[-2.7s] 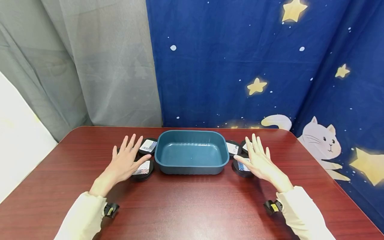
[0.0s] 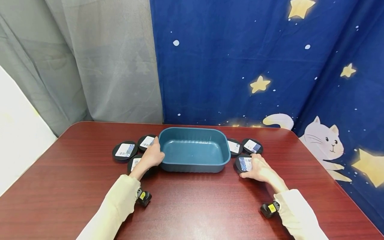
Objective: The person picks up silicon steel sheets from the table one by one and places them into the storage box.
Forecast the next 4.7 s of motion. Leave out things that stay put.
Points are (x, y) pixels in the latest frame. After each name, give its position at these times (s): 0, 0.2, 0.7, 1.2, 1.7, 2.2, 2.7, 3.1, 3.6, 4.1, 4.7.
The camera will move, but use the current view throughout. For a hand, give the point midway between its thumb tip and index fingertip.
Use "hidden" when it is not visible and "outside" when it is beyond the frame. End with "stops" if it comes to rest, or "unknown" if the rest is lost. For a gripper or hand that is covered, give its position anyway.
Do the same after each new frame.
black round steel sheet with label: (245, 164) (245, 162) (244, 151) (228, 146) (215, 145) (209, 147) (208, 151) stops
right hand: (243, 168) (244, 164) (241, 151) (225, 146) (212, 146) (206, 148) (205, 155) (205, 155) (205, 156) (206, 156) (206, 146)

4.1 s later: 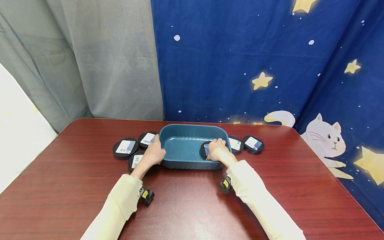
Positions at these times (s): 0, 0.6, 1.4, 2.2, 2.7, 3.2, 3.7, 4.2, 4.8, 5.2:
right hand: (207, 153) (207, 143) (230, 137) (251, 141) (256, 142) (255, 145) (253, 148) (251, 146) (252, 148) (254, 147)

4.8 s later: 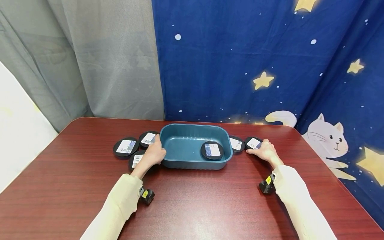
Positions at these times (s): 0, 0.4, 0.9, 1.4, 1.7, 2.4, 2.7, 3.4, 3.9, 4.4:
black round steel sheet with label: (254, 144) (256, 144) (259, 144) (261, 141) (259, 139) (246, 137) (239, 137) (222, 139) (215, 141) (212, 143)
right hand: (253, 148) (255, 147) (258, 146) (260, 141) (258, 140) (245, 137) (238, 138) (219, 140) (213, 141) (211, 143)

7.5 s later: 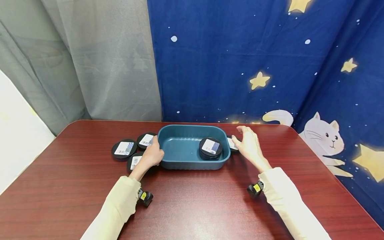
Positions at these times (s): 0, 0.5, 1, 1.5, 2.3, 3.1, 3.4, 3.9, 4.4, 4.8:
black round steel sheet with label: (232, 145) (232, 145) (232, 145) (232, 145) (234, 144) (237, 141) (238, 139) (239, 135) (231, 133) (223, 135)
right hand: (232, 132) (243, 139) (243, 147) (236, 148) (230, 146) (235, 141) (236, 140) (236, 135) (230, 133) (220, 134)

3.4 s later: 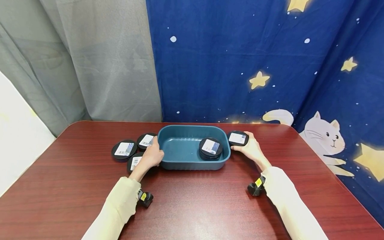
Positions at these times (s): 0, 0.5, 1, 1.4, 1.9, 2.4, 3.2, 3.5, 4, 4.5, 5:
black round steel sheet with label: (238, 139) (239, 135) (232, 133) (223, 135) (214, 139) (211, 142) stops
right hand: (236, 140) (236, 135) (230, 133) (220, 134) (211, 140) (209, 142) (207, 143) (207, 143) (208, 144) (206, 143) (215, 138)

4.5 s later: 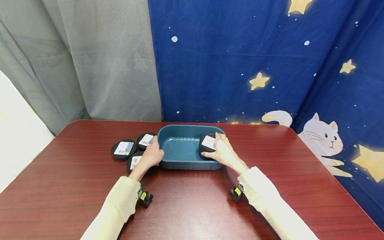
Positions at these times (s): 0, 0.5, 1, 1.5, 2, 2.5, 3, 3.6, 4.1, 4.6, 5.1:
left hand: (154, 142) (154, 142) (155, 142) (154, 139) (138, 145) (135, 157) (123, 155) (117, 151) (118, 151) (118, 152) (117, 155)
right hand: (206, 143) (215, 138) (219, 148) (220, 151) stops

